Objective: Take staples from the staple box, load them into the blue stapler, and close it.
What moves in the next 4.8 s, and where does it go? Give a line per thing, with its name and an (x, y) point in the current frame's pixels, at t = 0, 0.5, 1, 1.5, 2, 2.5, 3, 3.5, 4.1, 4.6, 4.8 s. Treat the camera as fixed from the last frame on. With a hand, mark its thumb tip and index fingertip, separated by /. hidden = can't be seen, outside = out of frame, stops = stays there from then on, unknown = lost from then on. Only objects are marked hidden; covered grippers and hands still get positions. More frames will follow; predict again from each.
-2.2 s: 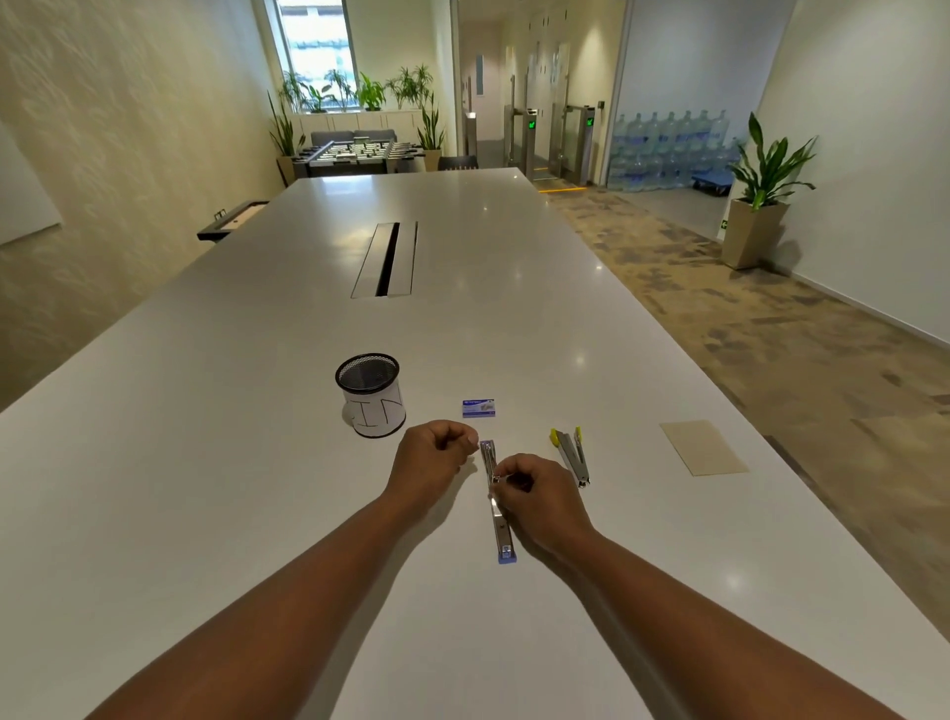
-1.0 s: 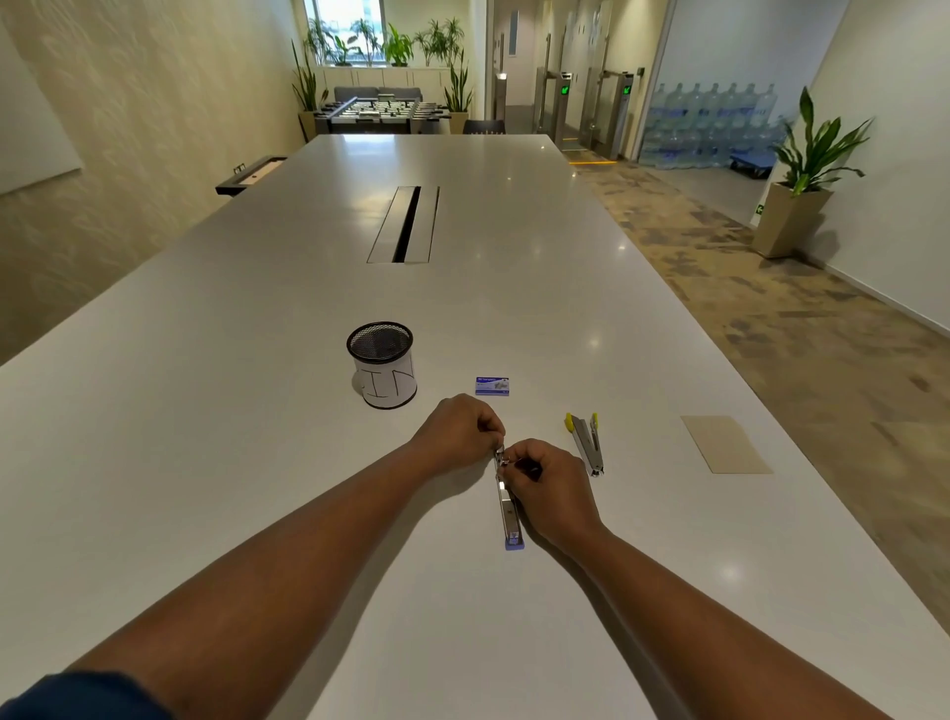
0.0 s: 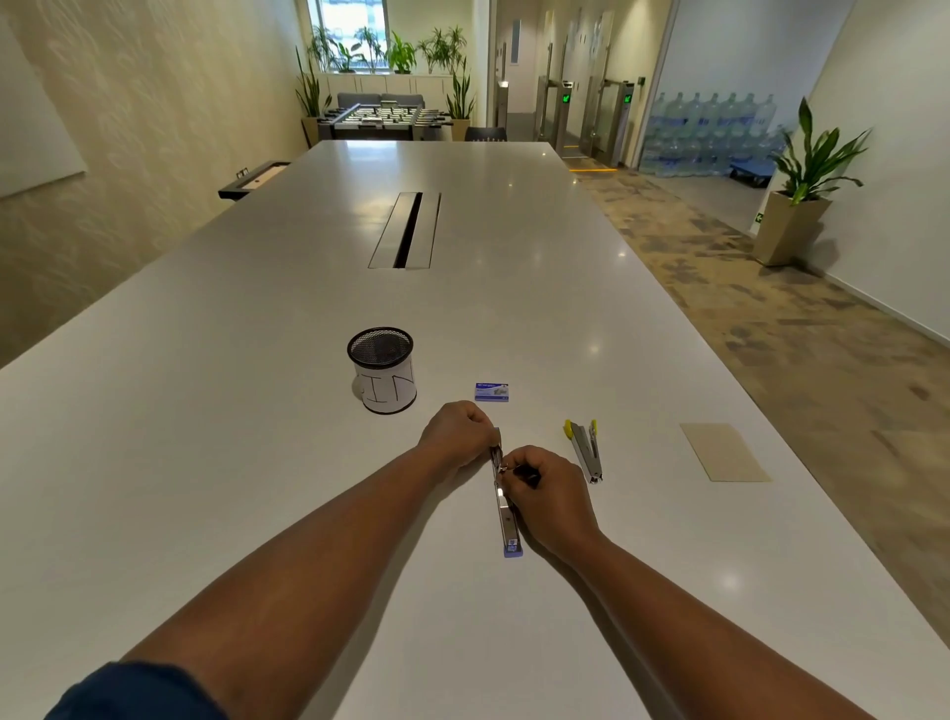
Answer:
blue stapler: (503, 494) (502, 497) (502, 496) (503, 484) (507, 469) (495, 467) (497, 469) (496, 471) (493, 470) (493, 494) (492, 493)
left hand: (491, 437)/(491, 435) (487, 441)/(485, 437) (486, 438)/(484, 438) (497, 445)/(491, 442) (487, 436)/(480, 431) (482, 446)/(465, 423) (465, 436)/(461, 427) (480, 444)/(488, 439) (460, 421)/(491, 443) (488, 445)/(479, 471) (489, 435)/(488, 470)
right hand: (508, 474)/(500, 476) (504, 456)/(495, 458) (500, 460)/(505, 452) (489, 487)/(517, 492) (508, 481)/(528, 491) (501, 487)/(507, 487) (533, 483)/(545, 450) (505, 480)/(499, 465) (488, 492)/(489, 460) (475, 498)/(500, 509) (476, 497)/(503, 510)

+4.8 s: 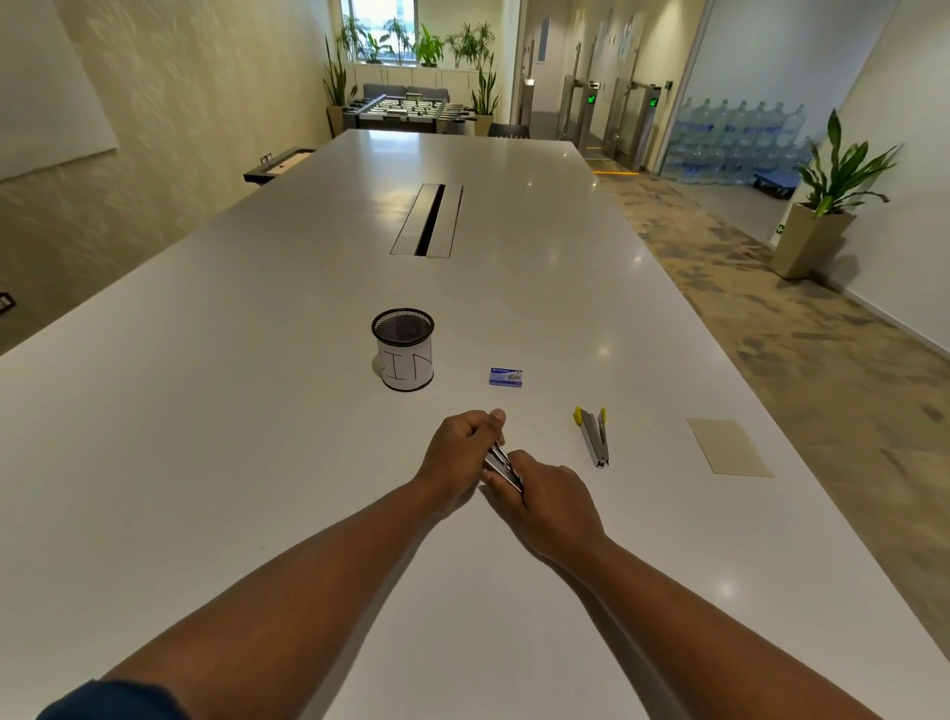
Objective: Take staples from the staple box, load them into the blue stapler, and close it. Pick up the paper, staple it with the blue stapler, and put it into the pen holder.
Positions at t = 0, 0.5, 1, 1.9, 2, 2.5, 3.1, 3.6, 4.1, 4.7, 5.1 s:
blue stapler: (503, 468) (505, 473) (505, 470) (683, 453) (729, 454) (779, 463) (794, 452) (662, 392) (595, 387) (585, 395) (592, 397)
beige paper: (729, 447) (729, 447) (729, 447) (729, 447) (729, 447) (733, 441) (731, 439) (620, 421) (540, 407) (536, 426) (539, 430)
left hand: (503, 414)/(500, 447) (503, 412)/(490, 449) (497, 409)/(500, 446) (631, 468)/(637, 477) (674, 478)/(679, 474) (738, 463)/(713, 404) (719, 439)/(717, 420) (622, 404)/(617, 360) (525, 392)/(529, 384) (529, 404)/(527, 398) (532, 404)/(534, 401)
right hand: (488, 470)/(513, 484) (489, 472)/(513, 490) (488, 472)/(512, 484) (676, 470)/(696, 462) (716, 471)/(736, 468) (758, 471)/(768, 478) (758, 438)/(767, 436) (628, 398)/(626, 384) (555, 392)/(554, 382) (552, 405)/(556, 398) (558, 405)/(564, 403)

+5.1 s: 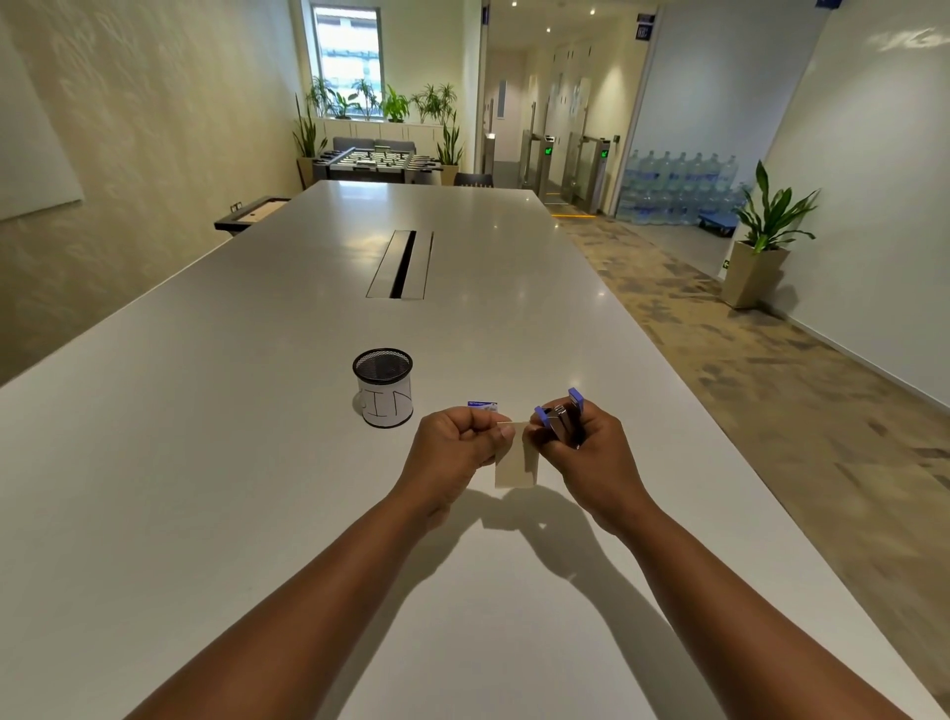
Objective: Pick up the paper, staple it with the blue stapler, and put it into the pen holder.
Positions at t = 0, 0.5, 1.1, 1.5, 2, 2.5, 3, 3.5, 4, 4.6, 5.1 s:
blue stapler: (561, 422) (570, 420) (565, 429) (576, 431) (571, 431) (564, 441) (553, 449) (546, 456) (582, 438) (570, 438) (522, 493)
beige paper: (515, 454) (516, 457) (512, 457) (519, 465) (517, 466) (514, 466) (503, 461) (492, 452) (514, 449) (508, 452) (500, 438)
left hand: (507, 431)/(510, 428) (505, 429)/(507, 429) (499, 429)/(501, 431) (505, 435)/(507, 435) (504, 433)/(506, 434) (500, 439)/(502, 441) (488, 434)/(489, 438) (472, 427)/(476, 429) (485, 449)/(481, 451) (477, 443)/(482, 445) (468, 428)/(471, 430)
right hand: (532, 430)/(536, 428) (528, 435)/(533, 429) (523, 439)/(527, 438) (534, 436)/(531, 452) (530, 436)/(530, 449) (527, 446)/(524, 460) (519, 456)/(526, 482) (512, 469)/(511, 496) (541, 446)/(541, 462) (538, 436)/(543, 440) (503, 465)/(500, 463)

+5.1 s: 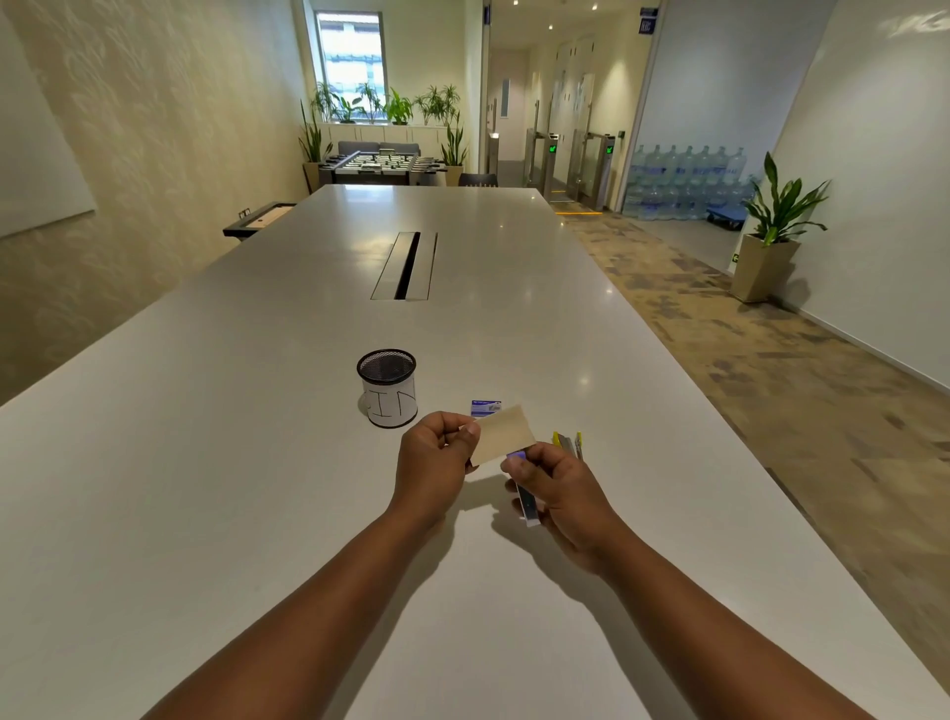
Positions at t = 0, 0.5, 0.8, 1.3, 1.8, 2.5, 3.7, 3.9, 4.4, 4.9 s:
blue stapler: (525, 490) (522, 488) (522, 491) (528, 502) (520, 486) (508, 460) stops
beige paper: (500, 435) (513, 443) (511, 447) (517, 456) (487, 431) (482, 419) (507, 413) (508, 420) (511, 433) (507, 438)
left hand: (470, 427)/(474, 428) (486, 436)/(490, 439) (485, 438)/(491, 438) (489, 448)/(494, 451) (458, 421)/(460, 424) (457, 410)/(459, 411) (484, 415)/(486, 395) (486, 425)/(492, 407) (495, 433)/(493, 427) (502, 427)/(493, 430)
right hand: (506, 462)/(503, 461) (507, 455)/(502, 450) (504, 453)/(502, 451) (507, 458)/(508, 460) (501, 464)/(507, 456) (493, 441)/(526, 450) (534, 420)/(525, 403) (534, 425)/(524, 410) (536, 429)/(523, 421) (531, 440)/(518, 427)

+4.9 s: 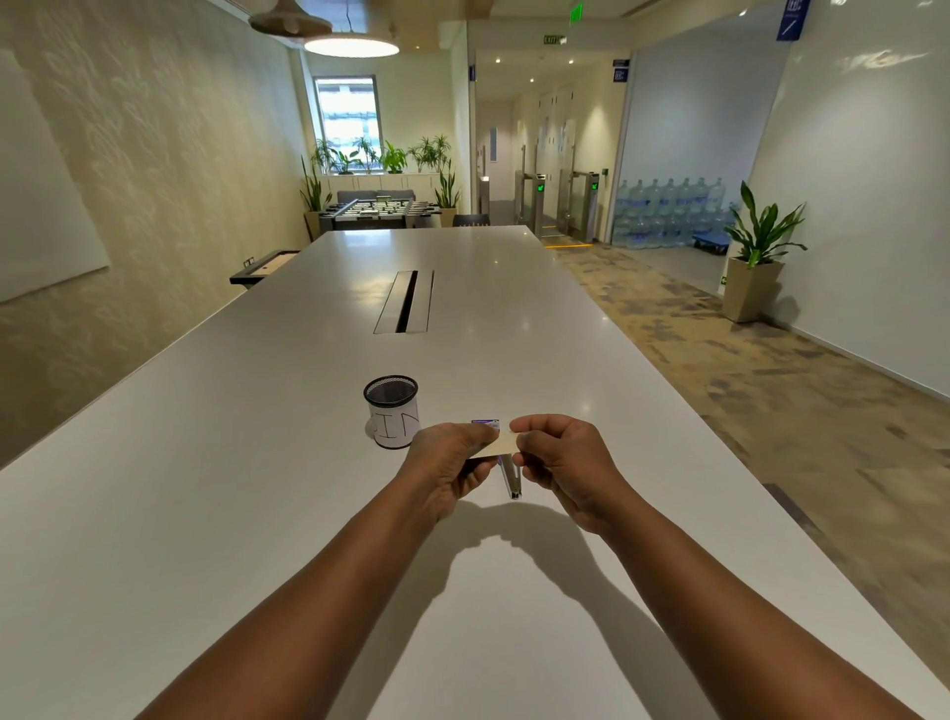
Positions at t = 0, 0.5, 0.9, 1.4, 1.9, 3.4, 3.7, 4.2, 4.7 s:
beige paper: (500, 444) (509, 444) (500, 443) (498, 437) (497, 430) (494, 435) (494, 426) (470, 408) (395, 379)
left hand: (495, 434)/(488, 438) (502, 440)/(495, 436) (492, 434)/(491, 437) (486, 437)/(492, 436) (475, 437)/(485, 431) (496, 443)/(487, 419) (478, 450)/(474, 411) (442, 472)/(442, 482) (432, 464)/(445, 461)
right hand: (521, 444)/(509, 433) (527, 443)/(513, 434) (522, 443)/(509, 432) (530, 431)/(515, 429) (524, 422)/(517, 425) (518, 438)/(510, 422) (517, 430)/(522, 408) (499, 402)/(483, 395) (416, 373)/(401, 380)

